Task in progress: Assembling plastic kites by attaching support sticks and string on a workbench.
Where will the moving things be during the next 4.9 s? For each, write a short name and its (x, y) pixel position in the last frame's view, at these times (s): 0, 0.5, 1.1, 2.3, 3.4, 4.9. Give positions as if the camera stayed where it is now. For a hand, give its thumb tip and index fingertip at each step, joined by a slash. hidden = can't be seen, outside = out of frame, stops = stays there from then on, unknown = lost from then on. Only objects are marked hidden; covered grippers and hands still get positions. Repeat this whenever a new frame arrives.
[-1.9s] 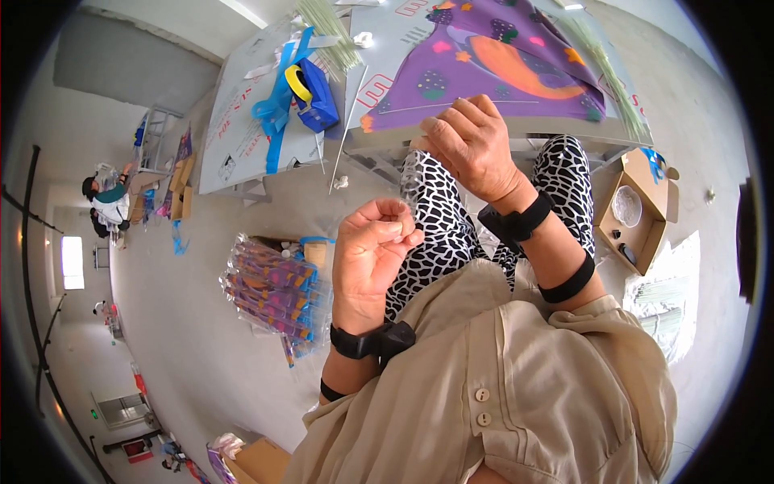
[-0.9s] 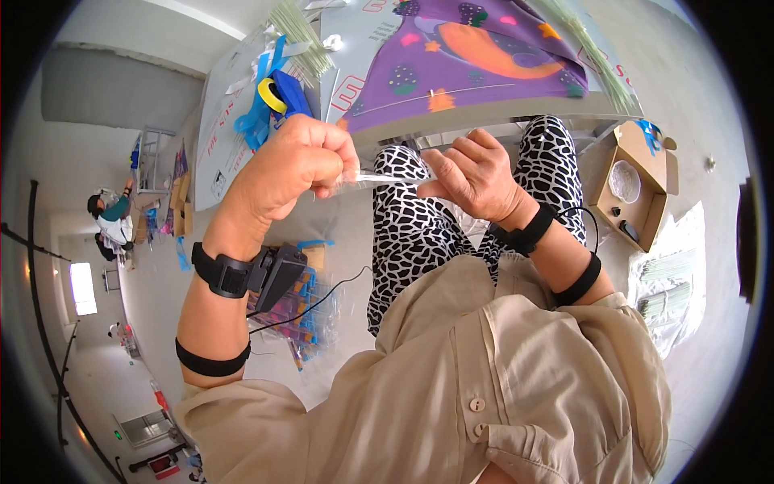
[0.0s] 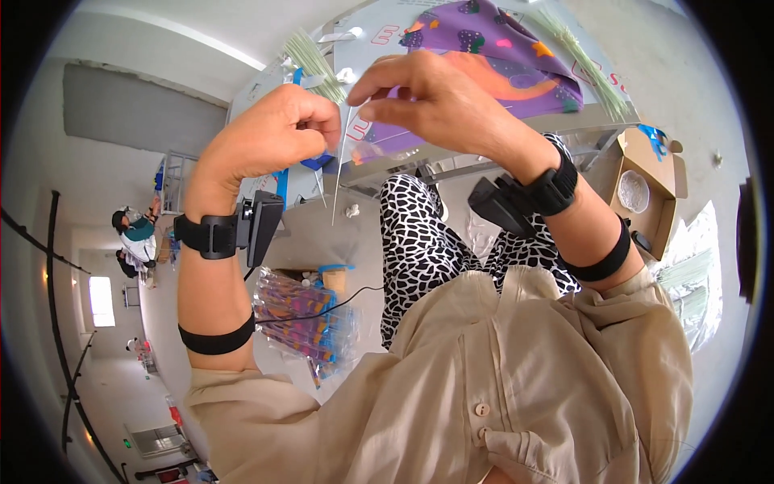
long clear tape strip: (385, 137) (402, 149) (398, 134) (456, 150) (474, 141) (476, 117)
left hand: (315, 143)/(322, 148) (336, 138)/(336, 143) (384, 162)/(366, 130) (424, 193)/(422, 169) (429, 156)/(427, 151) (433, 123)/(430, 122)
right hand: (373, 112)/(359, 99) (362, 142)/(352, 122) (381, 91)/(379, 89) (495, 107)/(500, 114) (519, 127)/(521, 126) (522, 108)/(526, 109)

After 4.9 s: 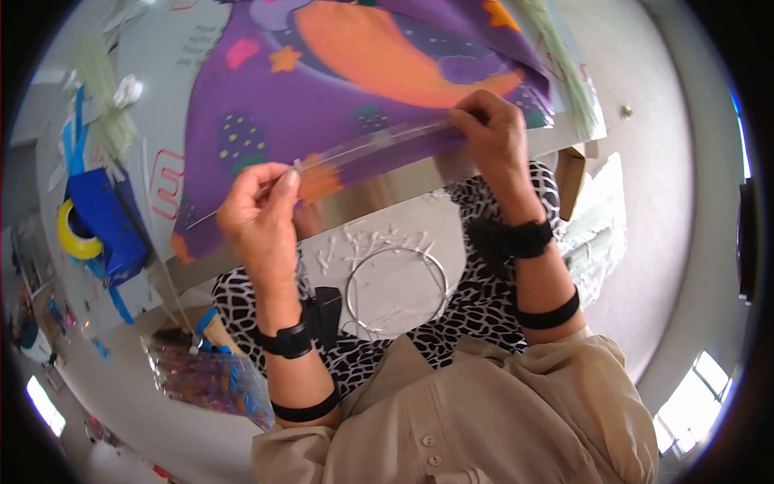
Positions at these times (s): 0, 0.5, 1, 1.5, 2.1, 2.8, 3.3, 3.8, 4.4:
long clear tape strip: (375, 143) (378, 169) (377, 147) stops
left hand: (293, 173)/(288, 170) (297, 195)/(295, 196) (293, 174)/(286, 186) stops
right hand: (455, 115)/(459, 114) (471, 136)/(475, 142) (460, 118)/(464, 119) (452, 120)/(455, 119) (448, 118)/(458, 119) (450, 120)/(458, 121) (450, 120)/(458, 121) (452, 120)/(464, 117) (456, 166)/(454, 120)

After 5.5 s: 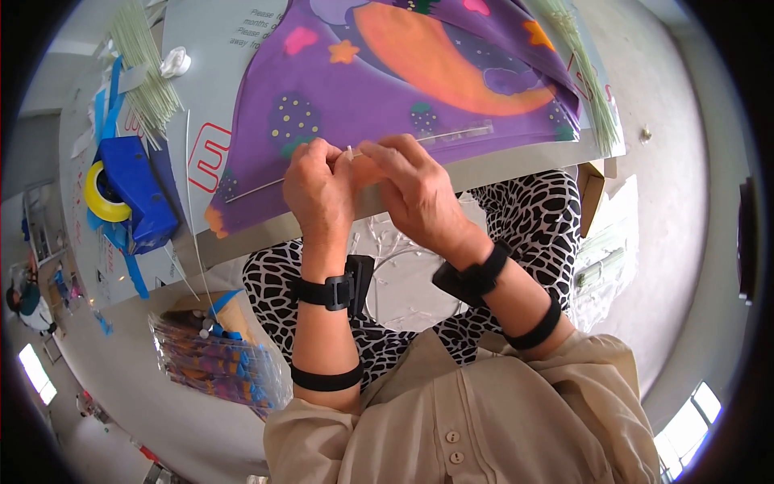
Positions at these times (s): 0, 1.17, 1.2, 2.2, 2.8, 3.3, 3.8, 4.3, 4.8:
left hand: (345, 156)/(337, 164) (326, 161)/(318, 166) (326, 161)/(318, 166) (295, 176)/(293, 161) (281, 214)/(254, 191) (147, 251)/(142, 244) (153, 239)/(152, 238) (166, 232)/(158, 230) (168, 242)/(157, 239)
right hand: (388, 181)/(372, 150) (352, 158)/(377, 155) (352, 158)/(377, 154) (360, 155)/(375, 151) (360, 150)/(384, 142) (272, 250)/(279, 244) (227, 256)/(234, 252) (161, 221)/(159, 208) (151, 228)/(151, 221)

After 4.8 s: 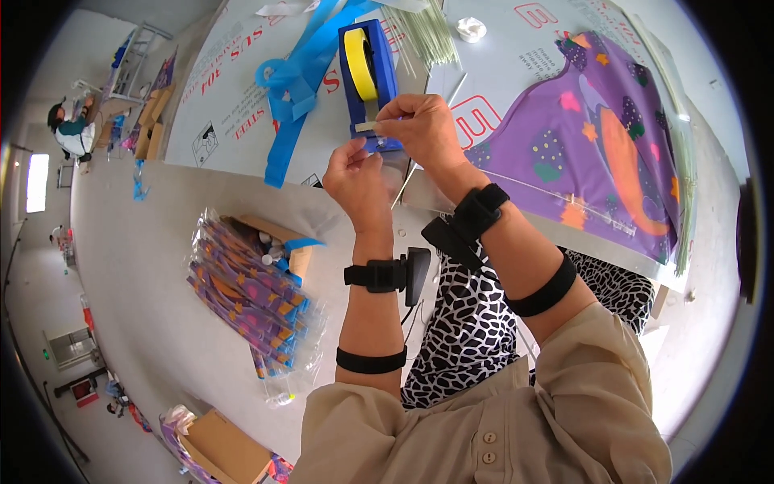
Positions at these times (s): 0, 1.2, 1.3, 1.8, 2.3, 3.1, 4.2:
short clear tape piece: (373, 137) (378, 149) (376, 156) (374, 145) (367, 146) (369, 184) (369, 188)
left hand: (375, 153)/(363, 141) (377, 158)/(372, 165) (373, 164)/(369, 170) (371, 131)/(370, 139) (362, 135)/(360, 144) (366, 192)/(367, 187) (365, 197)/(365, 185)
right hand: (382, 128)/(383, 123) (384, 136)/(385, 144) (379, 141)/(381, 149) (388, 138)/(387, 148) (387, 133)/(376, 137) (370, 168)/(375, 174) (373, 174)/(377, 173)

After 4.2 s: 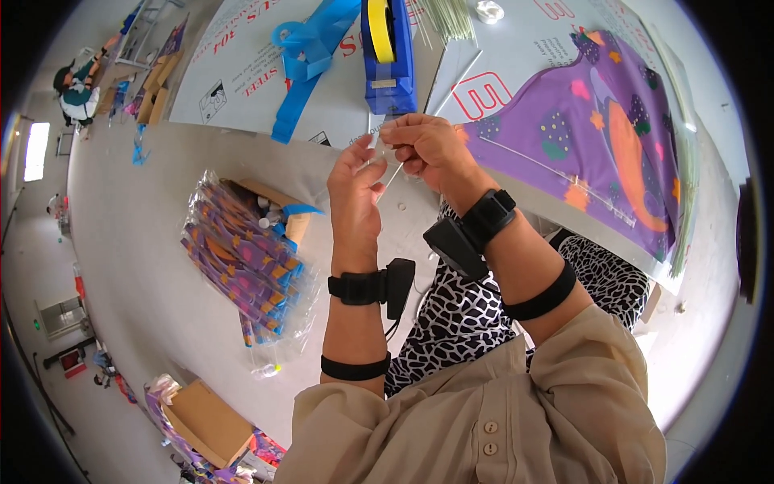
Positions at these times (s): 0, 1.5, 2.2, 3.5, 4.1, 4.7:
short clear tape piece: (379, 145) (382, 132) (387, 102) hidden hidden hidden
left hand: (375, 153)/(375, 143) (383, 140)/(382, 144) (383, 103)/(384, 114) (356, 56)/(356, 60) (351, 61)/(351, 66) (375, 69)/(369, 79)
right hand: (384, 132)/(389, 131) (370, 51)/outside (369, 44)/outside (377, 52)/outside (372, 52)/outside (366, 32)/outside

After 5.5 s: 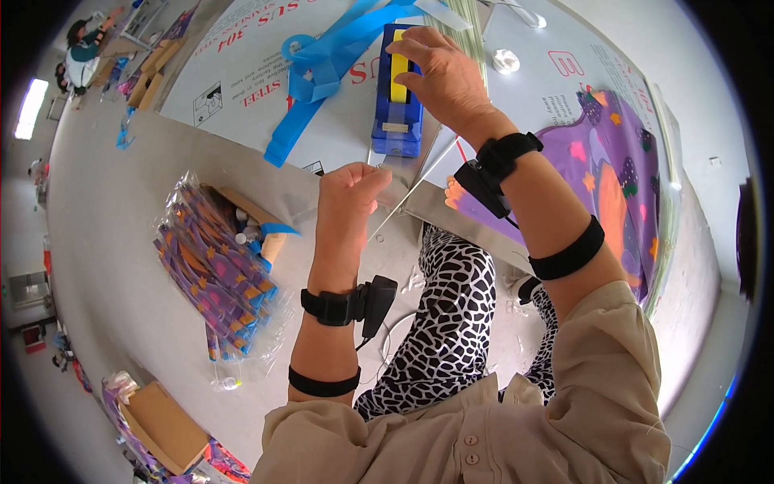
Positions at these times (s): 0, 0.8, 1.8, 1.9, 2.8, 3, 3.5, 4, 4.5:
thin white support stick: (422, 179) (422, 179) (440, 154) (444, 156) (525, 216) (518, 219) (523, 216) stops
left hand: (386, 173)/(388, 182) (372, 178)/(370, 188) (366, 173)/(364, 184) (366, 173)/(363, 186) (364, 176)/(358, 188) stops
right hand: (403, 73)/(395, 47) (488, 282)/(491, 268) (385, 196)/(382, 203) (389, 201)/(388, 205) (574, 262)/(574, 256) (569, 251)/(570, 251) (575, 252)/(575, 249) (579, 257)/(578, 253) (582, 262)/(581, 256)

